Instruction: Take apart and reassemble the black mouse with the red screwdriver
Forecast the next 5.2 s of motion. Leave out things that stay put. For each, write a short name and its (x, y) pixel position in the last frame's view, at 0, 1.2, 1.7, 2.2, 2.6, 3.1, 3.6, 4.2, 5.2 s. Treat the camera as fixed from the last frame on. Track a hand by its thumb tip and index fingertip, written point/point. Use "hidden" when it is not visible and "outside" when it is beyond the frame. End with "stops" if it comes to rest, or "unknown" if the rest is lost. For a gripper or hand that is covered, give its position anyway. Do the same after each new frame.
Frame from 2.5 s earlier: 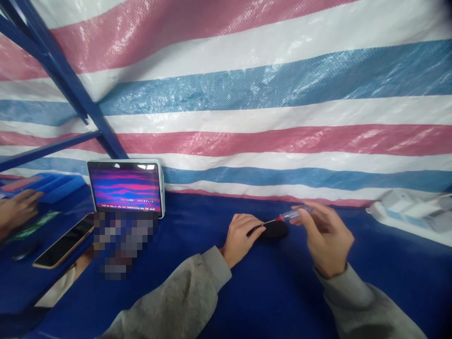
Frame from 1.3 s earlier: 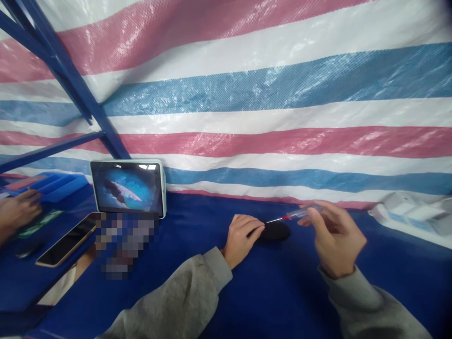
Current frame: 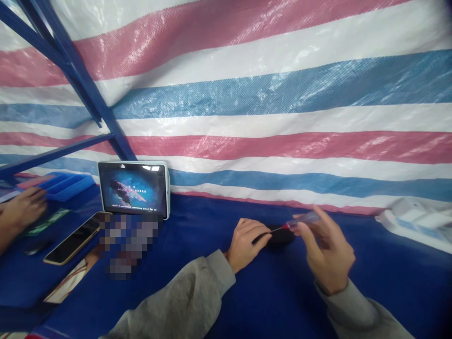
red screwdriver with clear handle: (295, 223) (303, 224) (306, 224) (307, 228) (306, 226) (304, 221) (306, 227) (306, 229) (309, 232)
left hand: (272, 236)/(273, 232) (276, 245)/(282, 235) (276, 245)/(283, 236) (278, 249)/(284, 240) (278, 248)/(284, 240) (278, 248)/(284, 240) (277, 250)/(284, 241) (279, 250)/(285, 242) (273, 250)/(284, 241)
right hand: (301, 226)/(315, 205) (306, 223)/(309, 206) (312, 220)/(312, 207) (308, 230)/(311, 220) (307, 231)/(314, 217) (308, 218)/(310, 204) (311, 229)/(314, 217) (310, 231)/(313, 218) (314, 229)/(319, 216)

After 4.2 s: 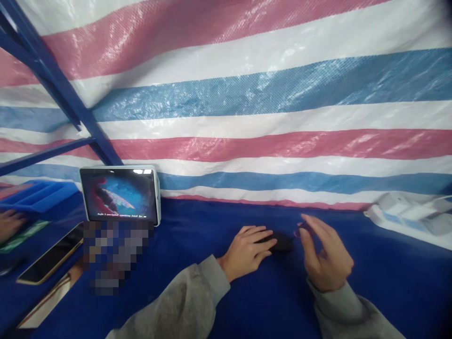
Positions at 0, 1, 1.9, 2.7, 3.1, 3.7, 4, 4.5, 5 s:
red screwdriver with clear handle: (299, 230) (301, 233) (300, 232) (301, 232) (301, 233) (301, 231) (301, 230) (306, 236) (306, 234)
right hand: (303, 232)/(305, 218) (306, 230)/(310, 216) (304, 232)/(307, 219) (304, 231)/(311, 222) (304, 231)/(309, 222) (304, 231)/(312, 218) stops

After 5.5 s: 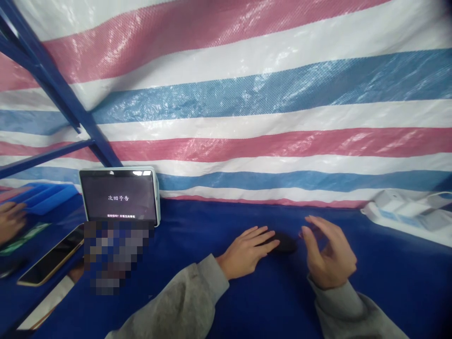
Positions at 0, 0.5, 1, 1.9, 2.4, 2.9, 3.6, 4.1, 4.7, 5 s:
black computer mouse: (278, 243) (279, 243) (279, 243) (279, 243) (273, 237) (265, 234) (269, 237) stops
red screwdriver with clear handle: (302, 233) (302, 232) (304, 230) (302, 231) (297, 246) (288, 256) (285, 270) stops
left hand: (267, 253)/(281, 243) (266, 253)/(280, 243) (266, 254)/(280, 243) (266, 254)/(281, 243) (263, 251)/(274, 235) (252, 227)/(260, 225) (256, 237)/(263, 229) (255, 237)/(262, 232) stops
right hand: (305, 230)/(309, 218) (304, 229)/(311, 215) (304, 227)/(308, 213) (301, 228)/(306, 212) (297, 229)/(297, 221) (286, 237)/(286, 232) (276, 245)/(270, 229) stops

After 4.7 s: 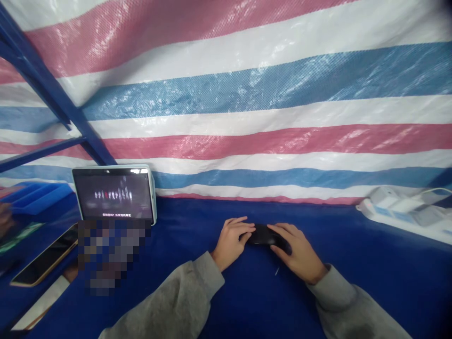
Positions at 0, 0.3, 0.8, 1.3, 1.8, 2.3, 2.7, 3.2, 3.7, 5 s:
red screwdriver with clear handle: (279, 266) (279, 266) (279, 266) (279, 266) (279, 266) (279, 266) (279, 266) (279, 266) (279, 266) (310, 217)
left hand: (250, 233)/(258, 232) (252, 233)/(257, 231) (250, 231)/(256, 234) (250, 233)/(256, 236) (253, 234)/(257, 235) (260, 235)/(265, 231) (259, 234)/(265, 231) (259, 234)/(265, 230) (266, 239)/(265, 220) (275, 251)/(273, 229)
right hand: (273, 244)/(267, 227) (273, 244)/(267, 228) (273, 244)/(267, 228) (272, 244)/(267, 228) (274, 244)/(268, 228) (280, 244)/(274, 228) (278, 243)/(273, 227) (278, 242)/(273, 226) (284, 236)/(276, 222) (323, 209)/(324, 195)

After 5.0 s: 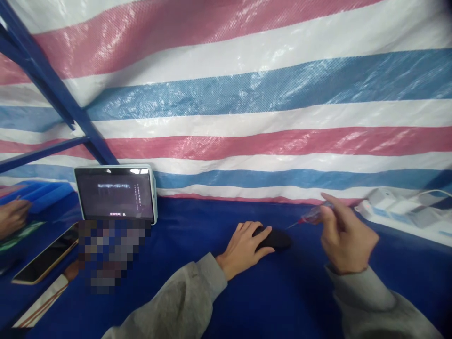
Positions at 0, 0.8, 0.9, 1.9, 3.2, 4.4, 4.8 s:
red screwdriver with clear handle: (309, 217) (289, 221) (290, 222) (295, 224) (300, 227) stops
right hand: (321, 209)/(322, 195) (290, 213)/(284, 199) (291, 213)/(285, 199) (290, 215)/(292, 204) (301, 225)/(308, 205) (301, 224)/(308, 205) (304, 223)/(311, 206)

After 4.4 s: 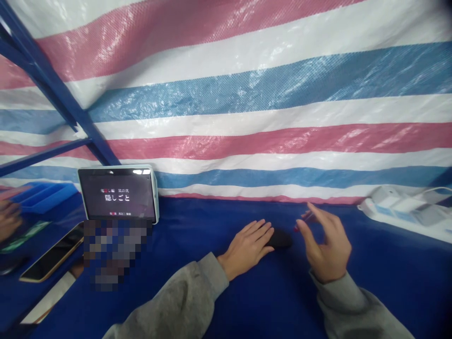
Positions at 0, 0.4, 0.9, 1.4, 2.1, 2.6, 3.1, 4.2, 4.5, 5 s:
left hand: (275, 250)/(275, 231) (275, 250)/(275, 231) (276, 251)/(273, 232) (275, 252)/(272, 237) stops

